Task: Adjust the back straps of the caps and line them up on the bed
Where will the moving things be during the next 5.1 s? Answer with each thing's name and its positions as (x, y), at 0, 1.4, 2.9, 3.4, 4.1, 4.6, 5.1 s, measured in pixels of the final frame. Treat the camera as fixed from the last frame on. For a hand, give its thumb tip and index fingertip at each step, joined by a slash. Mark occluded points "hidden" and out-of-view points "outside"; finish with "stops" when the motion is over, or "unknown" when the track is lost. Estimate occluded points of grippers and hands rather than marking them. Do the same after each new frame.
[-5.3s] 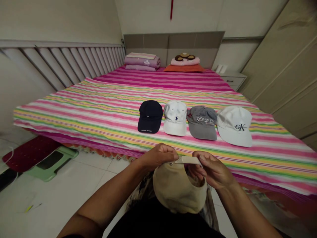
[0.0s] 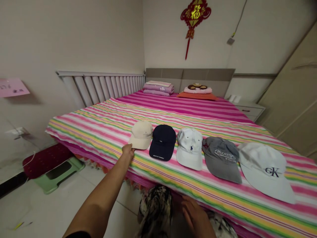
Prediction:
left hand: (130, 141)/(130, 141) (155, 155)/(152, 152) (140, 147)/(138, 145) (140, 147)/(139, 144) (141, 147)/(140, 146) (142, 147)/(141, 146) (150, 151)/(150, 153)
right hand: (186, 208)/(181, 204) (192, 166)/(192, 166) (192, 173)/(194, 172) (192, 173)/(194, 172) (223, 177)/(223, 178) (216, 180)/(219, 180) (196, 167)/(195, 166)

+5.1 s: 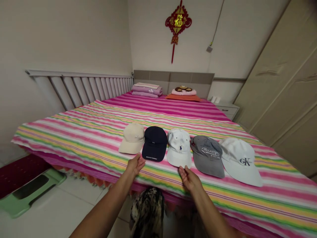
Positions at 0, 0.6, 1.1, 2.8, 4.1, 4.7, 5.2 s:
beige baseball cap: (133, 139) (132, 139) (134, 139) (134, 139) (134, 139) (146, 132) hidden
navy baseball cap: (155, 143) (155, 143) (155, 143) (155, 143) (155, 143) (163, 142) hidden
white CK cap: (241, 161) (241, 161) (241, 161) (241, 161) hidden (233, 155) (228, 151)
left hand: (140, 154)/(140, 156) (132, 149)/(131, 151) (136, 157)/(135, 160) (165, 195)/(158, 201) (134, 151)/(135, 151) (148, 143)/(147, 142) unknown
right hand: (184, 165)/(183, 165) (187, 178)/(188, 178) (186, 186)/(187, 190) (242, 177)/(245, 183) unknown

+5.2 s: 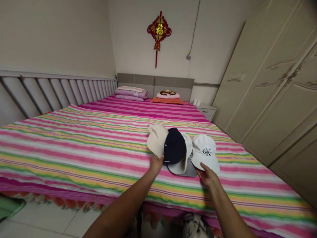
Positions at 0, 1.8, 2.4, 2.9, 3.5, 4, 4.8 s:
white CK cap: (205, 153) (209, 159) stops
right hand: (199, 163)/(202, 160) (203, 213)/(198, 197) (216, 215)/(198, 206) (187, 216)/(190, 220) (188, 219)/(191, 222) (197, 202)/(200, 212) (178, 215)/(170, 200)

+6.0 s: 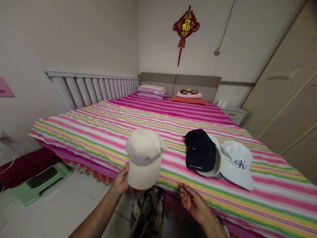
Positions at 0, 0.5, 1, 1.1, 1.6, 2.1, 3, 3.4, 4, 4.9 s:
beige baseball cap: (145, 157) (145, 139) stops
navy baseball cap: (200, 150) (200, 150) (200, 150) (200, 150) (196, 147) (183, 187) (201, 226) (200, 227) (192, 219) (166, 200)
left hand: (132, 166)/(132, 161) (134, 141)/(135, 140) (131, 140)/(131, 138) (138, 142)/(137, 138) (177, 153)/(184, 159) (174, 164)/(174, 162) (188, 190)/(190, 184) (192, 191)/(190, 186) (175, 169)/(174, 172) (149, 171)/(152, 160)
right hand: (182, 184)/(182, 184) (187, 202)/(188, 203) (191, 192)/(191, 193) (197, 179)/(198, 177) (199, 158)/(202, 159) (214, 189)/(198, 189) (210, 189)/(208, 196) (201, 187)/(204, 196) (216, 173)/(215, 180) (201, 155)/(201, 161)

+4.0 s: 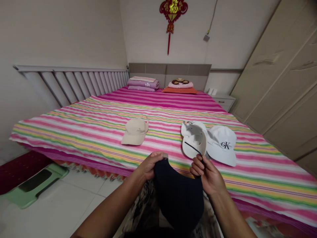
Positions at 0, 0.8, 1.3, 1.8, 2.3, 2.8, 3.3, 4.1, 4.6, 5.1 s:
navy baseball cap: (179, 195) (157, 183) (143, 119) (140, 120) (138, 121) (134, 128) stops
white Polo cap: (194, 138) (194, 138) (194, 138) (194, 138) (194, 138) (194, 138) (189, 134) (167, 154) (177, 157) hidden
left hand: (164, 156)/(164, 159) (140, 161)/(143, 151) (129, 104)/(129, 98) unknown
right hand: (201, 155)/(201, 160) (189, 141)/(189, 145) (178, 153)/(178, 156) (187, 167)/(185, 171) (185, 169)/(184, 174) (187, 173)/(186, 176) (197, 155)/(205, 153) (178, 194)/(179, 178) (194, 176)/(192, 167) (193, 164)/(189, 159)

